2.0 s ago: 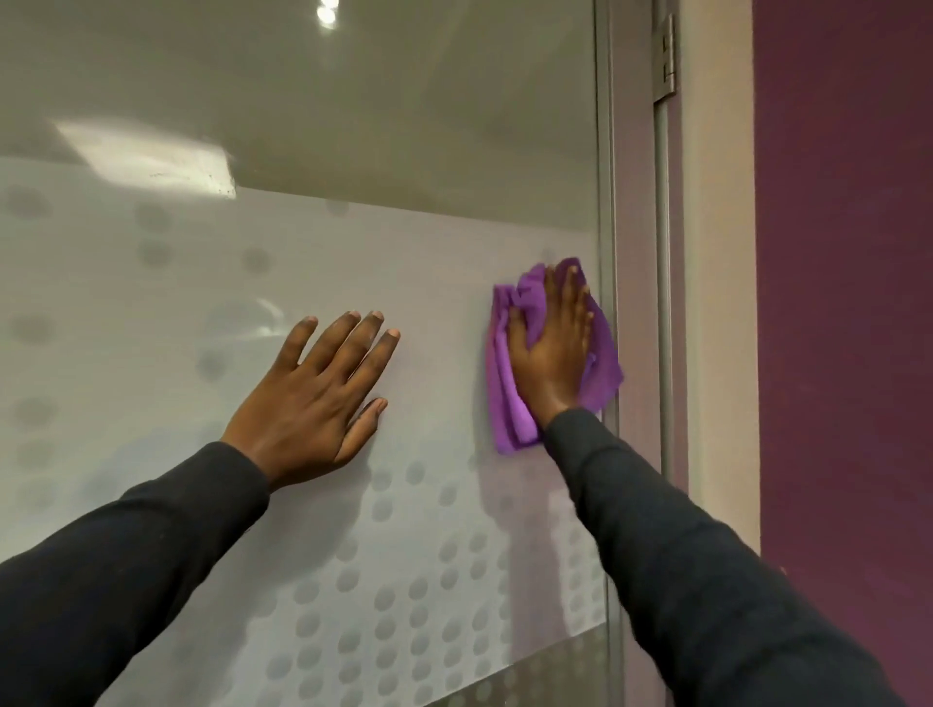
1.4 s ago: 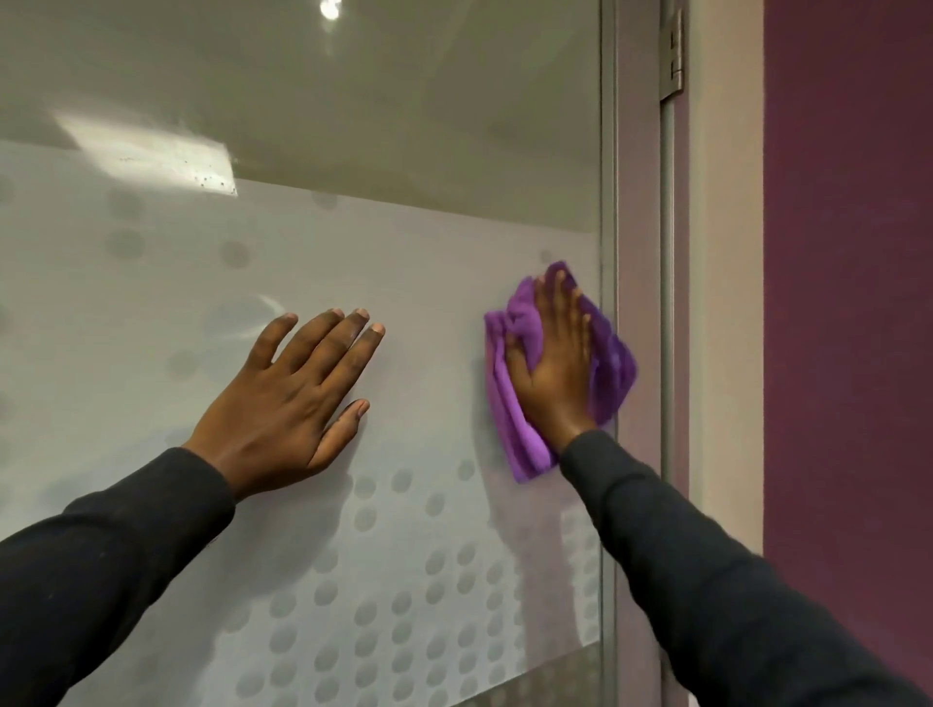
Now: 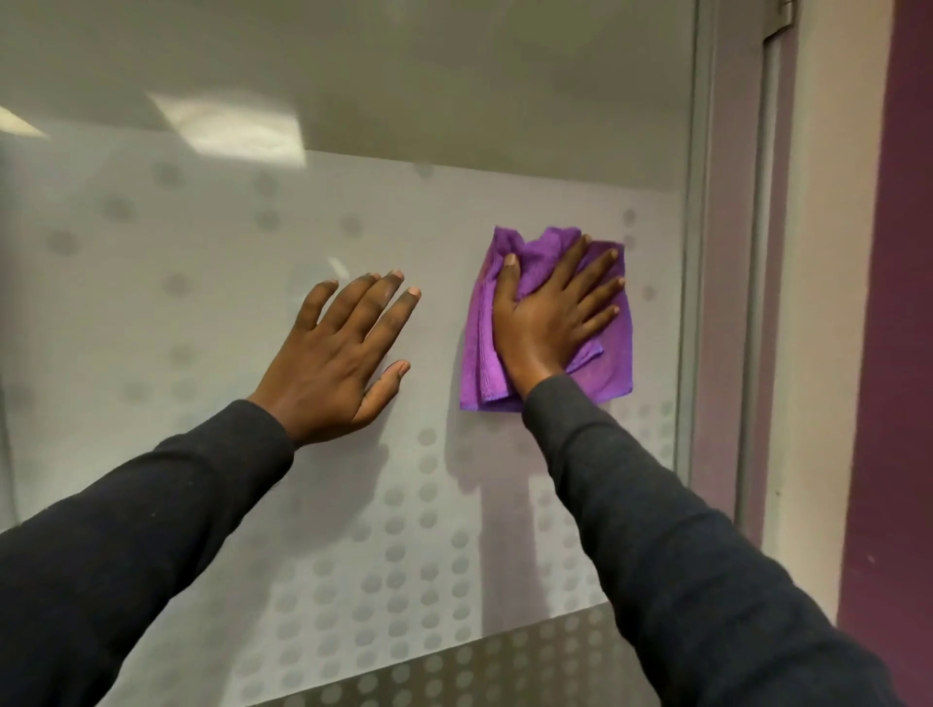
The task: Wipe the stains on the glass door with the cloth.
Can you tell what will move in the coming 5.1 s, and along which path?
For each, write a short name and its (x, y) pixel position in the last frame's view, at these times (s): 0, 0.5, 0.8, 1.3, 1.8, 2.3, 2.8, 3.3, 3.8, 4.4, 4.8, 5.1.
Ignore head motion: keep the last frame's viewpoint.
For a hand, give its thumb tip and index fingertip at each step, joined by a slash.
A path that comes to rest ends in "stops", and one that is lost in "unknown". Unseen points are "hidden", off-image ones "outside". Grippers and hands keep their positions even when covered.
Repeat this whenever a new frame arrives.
purple microfiber cloth: (547, 318) (287, 279) (184, 370) (157, 467) (301, 333) (246, 598) (316, 533) (378, 537) (619, 438) (540, 572) (282, 645) (264, 529)
left hand: (397, 357)/(399, 288) (76, 300)/(40, 207) (15, 298)/outside (11, 299)/outside (26, 316)/outside (86, 443)/(55, 352) (95, 441)/(58, 350) (101, 441)/(61, 349) (105, 443)/(64, 347) (104, 444)/(61, 346) (100, 440)/(61, 348) (92, 440)/(61, 350)
right hand: (513, 259)/(585, 245) (171, 242)/(256, 164) (99, 414)/(52, 320) (54, 499)/(52, 393) (225, 329)/(237, 249) (182, 643)/(125, 604) (250, 499)/(325, 431) (322, 540)/(331, 459) (566, 416)/(612, 361) (514, 514)/(574, 506) (171, 662)/(248, 553) (184, 563)/(188, 468)

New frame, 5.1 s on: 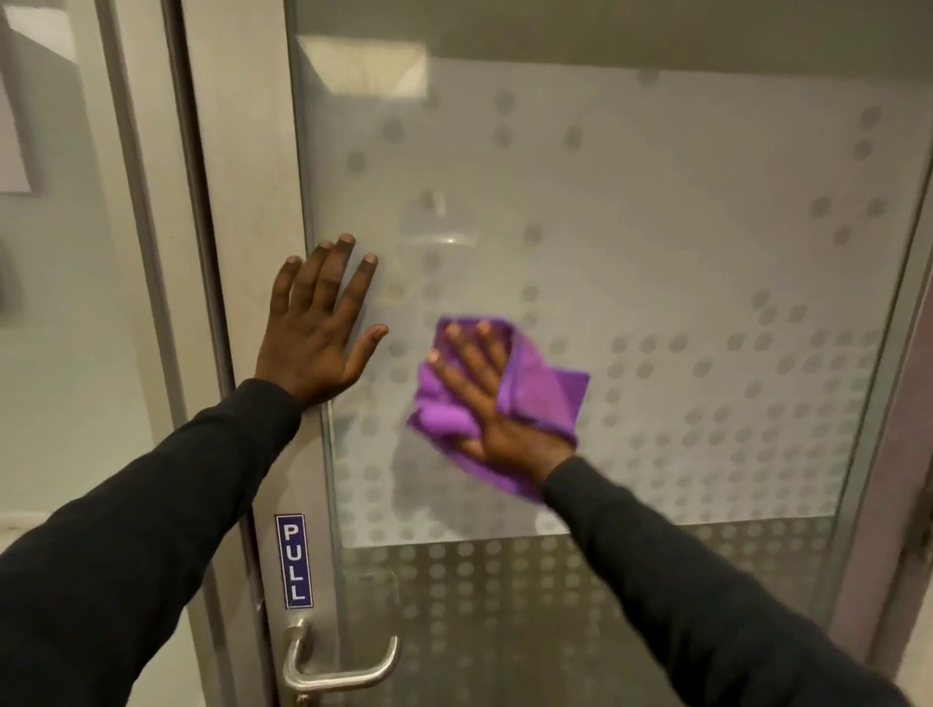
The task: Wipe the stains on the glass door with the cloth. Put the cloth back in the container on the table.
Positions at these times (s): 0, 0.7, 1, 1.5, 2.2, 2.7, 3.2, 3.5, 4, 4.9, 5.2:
purple microfiber cloth: (496, 404) (510, 232) (469, 165) (401, 175) (390, 454) (429, 370) (568, 382) (730, 426) (521, 543) outside outside
left hand: (381, 322)/(363, 250) (383, 326)/(363, 256) (381, 322)/(360, 252) (269, 299)/(234, 226) (280, 308)/(245, 236) (370, 305)/(340, 241) (409, 350)/(385, 280) (415, 363)/(389, 292) (480, 561)/(473, 488) outside outside
right hand: (439, 422)/(439, 351) (451, 285)/(437, 202) (376, 183)/(400, 83) (321, 181)/(325, 95) (370, 483)/(333, 471) (372, 411)/(347, 349) (519, 397)/(504, 335) (691, 383)/(760, 362) (507, 494)/(568, 473) outside outside

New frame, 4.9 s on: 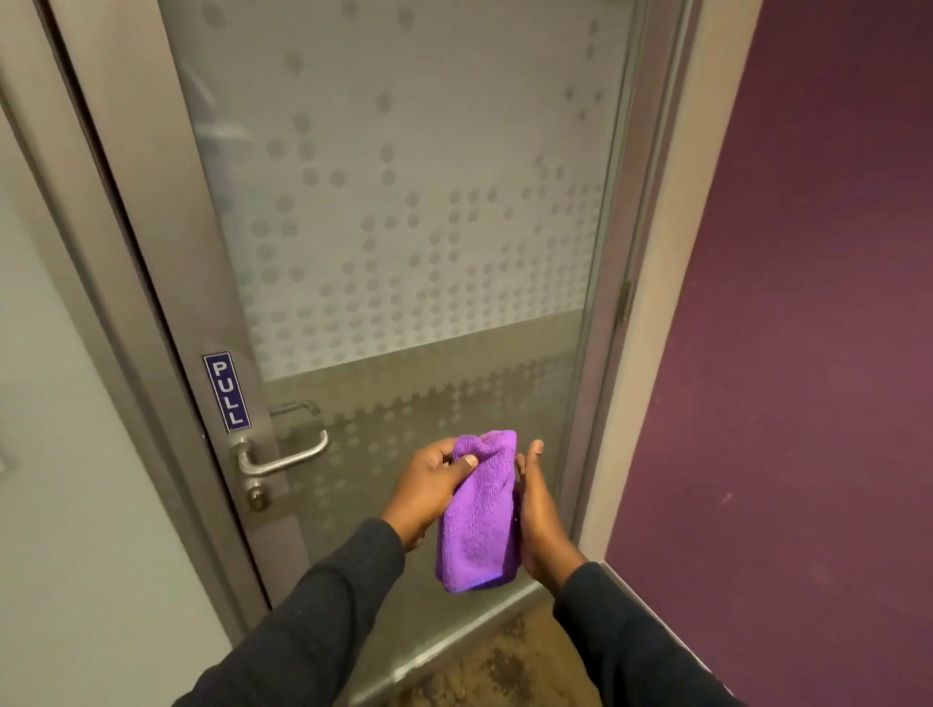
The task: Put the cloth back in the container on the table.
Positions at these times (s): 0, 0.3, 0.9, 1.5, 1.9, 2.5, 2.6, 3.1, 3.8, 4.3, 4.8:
purple microfiber cloth: (480, 510) (531, 597) outside hidden hidden hidden hidden hidden hidden hidden hidden
left hand: (474, 460)/(488, 449) (543, 514)/(560, 513) (643, 699)/outside unknown
right hand: (534, 444)/(470, 462) (615, 547)/(541, 567) outside unknown

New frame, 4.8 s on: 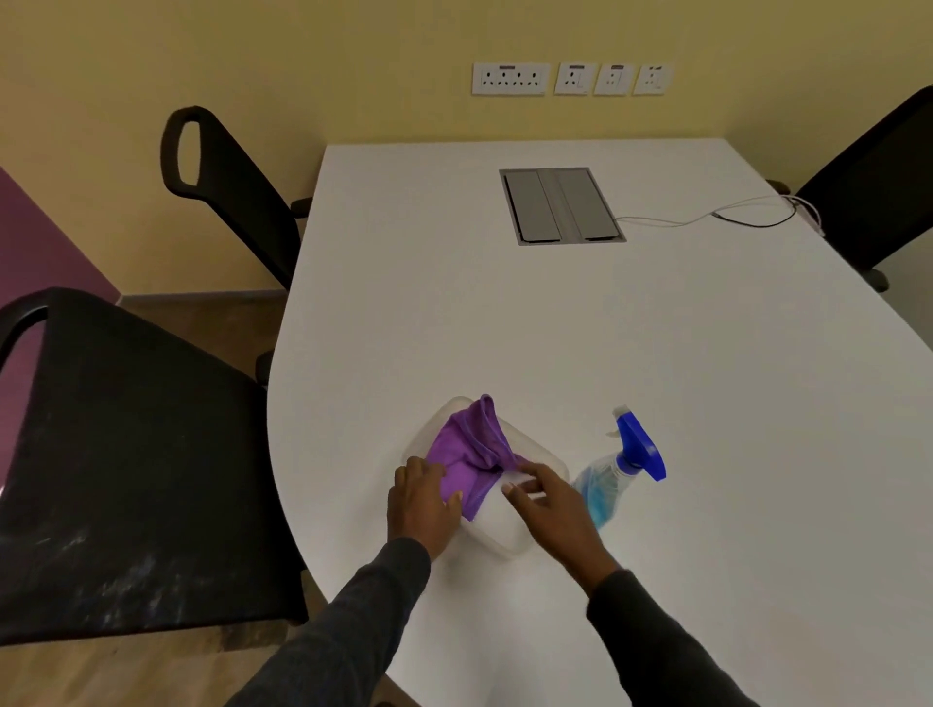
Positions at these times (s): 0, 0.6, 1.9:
blue spray bottle: (614, 472) (608, 475) (532, 487)
left hand: (460, 486)/(443, 466) (486, 528)/(470, 508) (498, 534)/(467, 498)
right hand: (505, 480)/(515, 465) (603, 486)/(629, 459) (526, 503)/(556, 467)

